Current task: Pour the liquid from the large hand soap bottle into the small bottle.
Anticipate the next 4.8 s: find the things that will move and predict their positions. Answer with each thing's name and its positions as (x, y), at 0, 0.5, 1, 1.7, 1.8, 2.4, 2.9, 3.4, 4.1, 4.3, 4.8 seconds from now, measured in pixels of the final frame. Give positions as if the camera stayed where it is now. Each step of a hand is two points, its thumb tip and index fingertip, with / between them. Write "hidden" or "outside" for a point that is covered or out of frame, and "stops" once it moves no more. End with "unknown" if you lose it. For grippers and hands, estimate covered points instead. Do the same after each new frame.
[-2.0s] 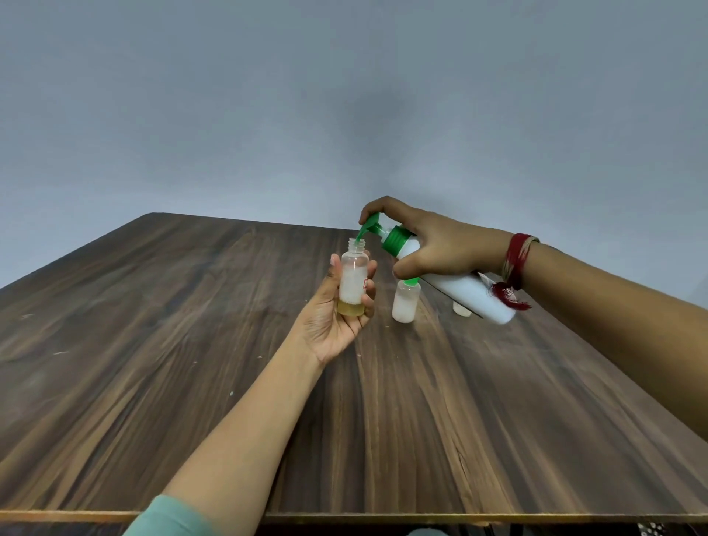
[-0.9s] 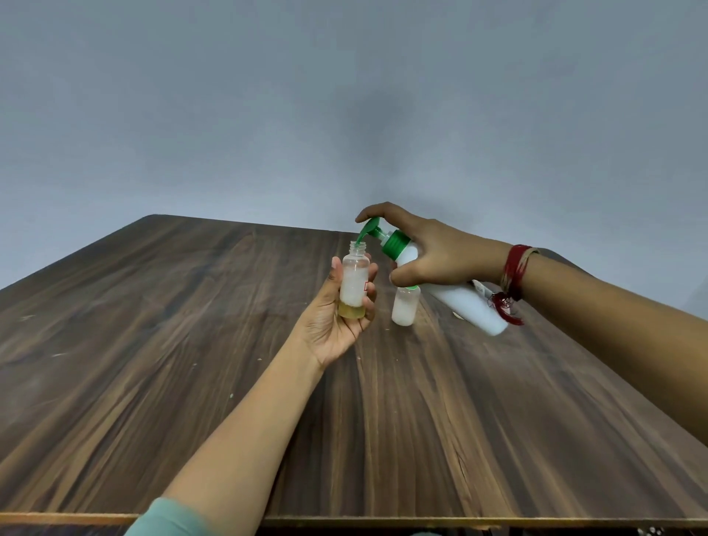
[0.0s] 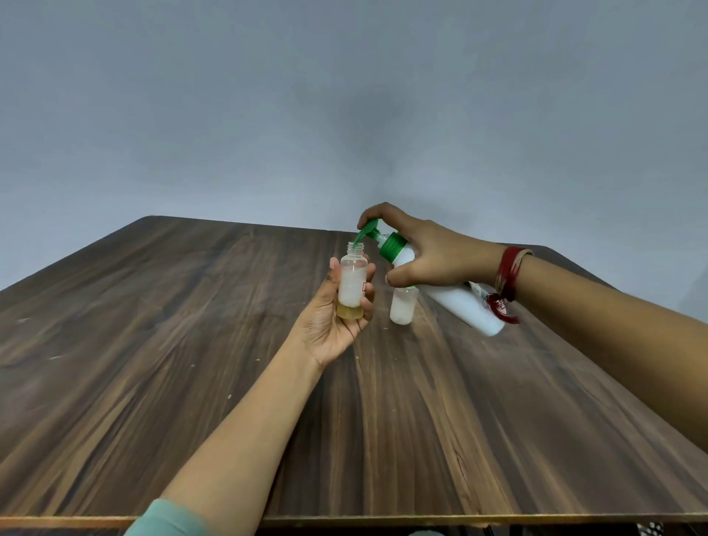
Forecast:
small clear open bottle: (352, 284) (350, 283) (351, 283) (350, 281) (349, 281) (349, 282) (350, 281) (346, 280) (353, 208) (366, 193) (356, 211)
large white soap bottle with green pump: (439, 284) (435, 288) (434, 289) (427, 292) (428, 291) (425, 295) (424, 298) (412, 298) (411, 248) (424, 236) (428, 235)
left hand: (344, 264)/(371, 264) (342, 262)/(368, 261) (342, 262)/(368, 262) (339, 257)/(365, 264) (341, 258)/(367, 262) (341, 262)/(367, 263) (340, 257)/(365, 263) (341, 259)/(367, 268) (349, 183)/(377, 192) (370, 179)/(387, 177) (355, 195)/(373, 189)
right hand: (389, 273)/(361, 226) (382, 277)/(352, 219) (383, 277)/(352, 219) (374, 279)/(350, 219) (371, 278)/(353, 222) (370, 281)/(353, 221) (375, 280)/(359, 224) (369, 281)/(355, 228) (374, 218)/(375, 157) (388, 206)/(390, 131) (395, 205)/(402, 124)

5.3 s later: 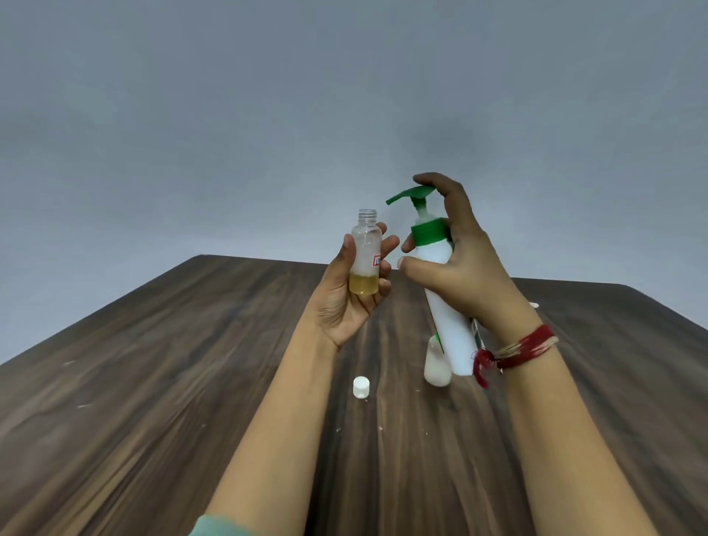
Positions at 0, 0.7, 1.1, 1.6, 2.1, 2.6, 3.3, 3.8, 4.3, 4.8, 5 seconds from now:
small clear open bottle: (365, 254) (373, 263) (372, 270) (368, 272) (369, 277) (373, 292) (366, 314) (362, 318) (363, 318) (366, 322) (361, 319)
large white soap bottle with green pump: (447, 294) (442, 296) (442, 299) (441, 305) (445, 305) (458, 305) (447, 316) (443, 321) stops
left hand: (360, 241)/(391, 233) (366, 251)/(398, 245) (366, 255)/(399, 250) (361, 259)/(397, 255) (362, 264)/(395, 261) (367, 278)/(405, 279) (362, 300)/(400, 302) (357, 303)/(395, 304) (359, 303)/(395, 304) (361, 311)/(398, 309) (357, 305)/(394, 303)
right hand: (401, 260)/(412, 176) (396, 267)/(401, 199) (395, 274)/(396, 205) (391, 282)/(388, 219) (397, 282)/(385, 219) (413, 292)/(384, 228) (398, 310)/(368, 251) (396, 316)/(364, 264) (395, 314)/(364, 263) (396, 316)/(374, 273) (393, 314)/(359, 260)

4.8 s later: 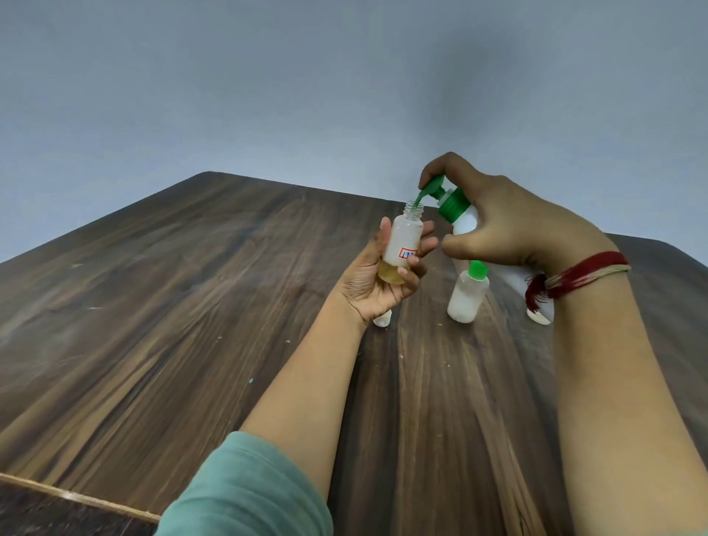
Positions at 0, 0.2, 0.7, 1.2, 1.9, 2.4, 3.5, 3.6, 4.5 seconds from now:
right hand: (438, 239)/(419, 187) (435, 237)/(402, 169) (440, 235)/(415, 184) (439, 235)/(417, 185) (437, 235)/(417, 186) (436, 237)/(409, 179) (437, 234)/(413, 173) (436, 234)/(408, 167) (437, 235)/(412, 175)

